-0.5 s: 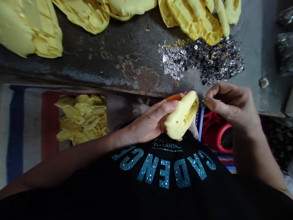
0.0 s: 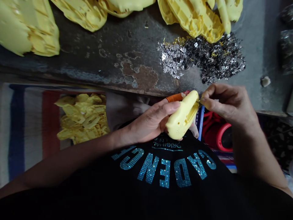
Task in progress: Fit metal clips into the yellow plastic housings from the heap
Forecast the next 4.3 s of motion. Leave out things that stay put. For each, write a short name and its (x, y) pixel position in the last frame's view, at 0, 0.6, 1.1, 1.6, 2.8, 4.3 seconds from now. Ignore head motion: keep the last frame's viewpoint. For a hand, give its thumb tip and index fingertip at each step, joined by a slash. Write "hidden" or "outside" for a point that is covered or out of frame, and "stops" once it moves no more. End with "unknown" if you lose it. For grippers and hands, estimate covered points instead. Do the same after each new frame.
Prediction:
yellow plastic housing: (183, 115) (182, 117) (185, 118) (188, 120) (183, 118) (120, 81)
left hand: (182, 97)/(194, 99) (182, 104)/(196, 101) (182, 102)/(194, 101) (189, 104)/(195, 103) (178, 97)/(191, 94) (120, 108)/(130, 67)
right hand: (196, 103)/(203, 104) (197, 106)/(203, 104) (202, 108)/(206, 105) (201, 110)/(204, 108) (203, 111)/(195, 105) (177, 84)/(176, 85)

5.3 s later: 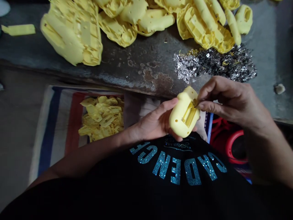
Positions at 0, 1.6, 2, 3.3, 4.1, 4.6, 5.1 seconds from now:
yellow plastic housing: (185, 113) (195, 109) (192, 84) (169, 91) (178, 104) (185, 109) (188, 112)
small metal clip: hidden hidden hidden (204, 103) (205, 104) (207, 104) (196, 101)
left hand: (178, 101)/(195, 108) (193, 115)/(199, 105) (190, 101)/(190, 75) (160, 84)/(175, 86) (170, 94)/(188, 96) (178, 103)/(194, 98) (183, 105)/(196, 101)
right hand: (193, 107)/(202, 105) (199, 113)/(203, 93) (217, 93)/(220, 88) (205, 103)/(204, 105) (207, 105)/(205, 109) (208, 105)/(209, 104) (199, 101)/(199, 105)

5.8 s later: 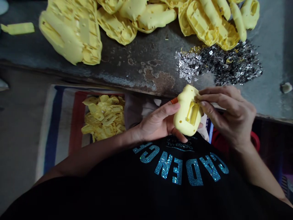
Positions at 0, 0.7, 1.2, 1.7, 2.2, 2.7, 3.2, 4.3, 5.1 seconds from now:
yellow plastic housing: (188, 111) (191, 116) (191, 118) (193, 118) (192, 118) (175, 100) (173, 92) (186, 113) (180, 107)
small metal clip: hidden hidden hidden hidden hidden hidden (206, 91) (193, 105) hidden
left hand: (182, 101)/(197, 102) (184, 105)/(204, 104) (182, 107)/(205, 106) (188, 116)/(198, 100) (188, 128)/(192, 114) (172, 105)/(180, 79) (166, 91)/(179, 83) (182, 100)/(200, 107) (178, 130)/(180, 96)
right hand: (200, 101)/(194, 103) (206, 111)/(197, 103) (208, 110)/(198, 104) (201, 114)/(202, 92) (195, 116)/(204, 95) (206, 76)/(206, 76) (208, 90)/(207, 92) (199, 108)/(190, 106) (179, 109)/(186, 82)

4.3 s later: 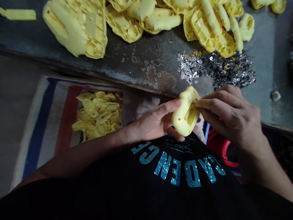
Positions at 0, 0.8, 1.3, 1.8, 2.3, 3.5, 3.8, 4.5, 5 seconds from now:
yellow plastic housing: (186, 111) (181, 106) (105, 107) hidden hidden hidden hidden hidden hidden
yellow plastic housing: (95, 29) (95, 29) (95, 29) (128, 34) (185, 120) (183, 107) (184, 108) (184, 109) (187, 109)
left hand: (184, 98)/(200, 107) (179, 127)/(182, 95) (95, 118)/(101, 107) (92, 110)/(84, 100) (189, 96)/(195, 112) (180, 87)/(195, 103) (181, 88)/(196, 104) (182, 95)/(196, 105) (186, 93)/(198, 105)
right hand: (199, 108)/(191, 105) (180, 107)/(189, 82) (118, 73)/(102, 62) (138, 38)/(141, 40) (194, 115)/(188, 110) (225, 95)/(221, 94) (228, 96)/(225, 96) (220, 94)/(219, 95) (221, 101)/(220, 100)

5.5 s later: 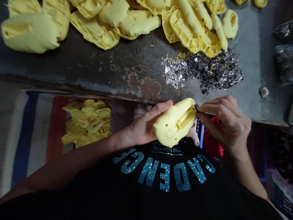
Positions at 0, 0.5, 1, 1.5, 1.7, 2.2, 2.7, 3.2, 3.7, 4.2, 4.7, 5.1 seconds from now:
yellow plastic housing: (176, 122) (175, 123) (174, 122) (177, 125) (180, 130) (182, 132) (169, 102) (179, 111) (176, 119) (177, 119) stops
small metal clip: hidden hidden hidden hidden hidden (225, 99) (225, 99) (208, 105) (184, 113) (181, 114) (185, 113) hidden
left hand: (174, 102)/(188, 114) (175, 103)/(186, 111) (173, 102)/(185, 106) (176, 112)/(189, 106) (181, 126)/(191, 110) (183, 123)/(194, 121) (172, 131)/(175, 81) (173, 99)/(190, 101) (172, 102)/(192, 113) (172, 101)/(192, 108) (174, 103)/(193, 108) (173, 104)/(195, 108)
right hand: (198, 112)/(195, 111) (196, 113)/(190, 112) (197, 117)/(188, 110) (189, 117)/(190, 106) (187, 120)/(191, 111) (193, 122)/(199, 115) (216, 104)/(216, 102) (207, 108)/(206, 106) (191, 114)/(184, 115) (189, 116)/(179, 116) (194, 116)/(184, 113) (195, 119)/(183, 114)

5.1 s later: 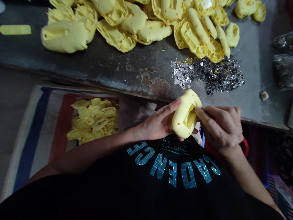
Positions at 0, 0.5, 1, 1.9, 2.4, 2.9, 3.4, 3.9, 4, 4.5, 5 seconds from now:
yellow plastic housing: (186, 114) (187, 115) (189, 117) (168, 113) (160, 96) (170, 102) (179, 116) (183, 120) (184, 119) (182, 118) (182, 121)
small metal clip: hidden hidden hidden hidden hidden hidden (195, 107) (190, 110) (190, 110) (188, 109) hidden
left hand: (183, 99)/(201, 106) (182, 100)/(199, 106) (188, 113)/(192, 101) (164, 121)/(170, 99) (157, 98)/(163, 83) (168, 104)/(173, 91) (174, 107)/(187, 99) (179, 113)/(192, 105) (180, 114)/(191, 104) (179, 110)/(191, 104) (178, 109)/(194, 107)
right hand: (201, 116)/(192, 109) (201, 115)/(192, 110) (194, 117)/(196, 95) (177, 111)/(178, 91) (190, 91)/(189, 94) (196, 109)/(195, 112) (195, 109)/(198, 109) (191, 110)/(193, 114) (192, 110)/(194, 114) (192, 115)/(187, 111) (199, 119)/(188, 113)

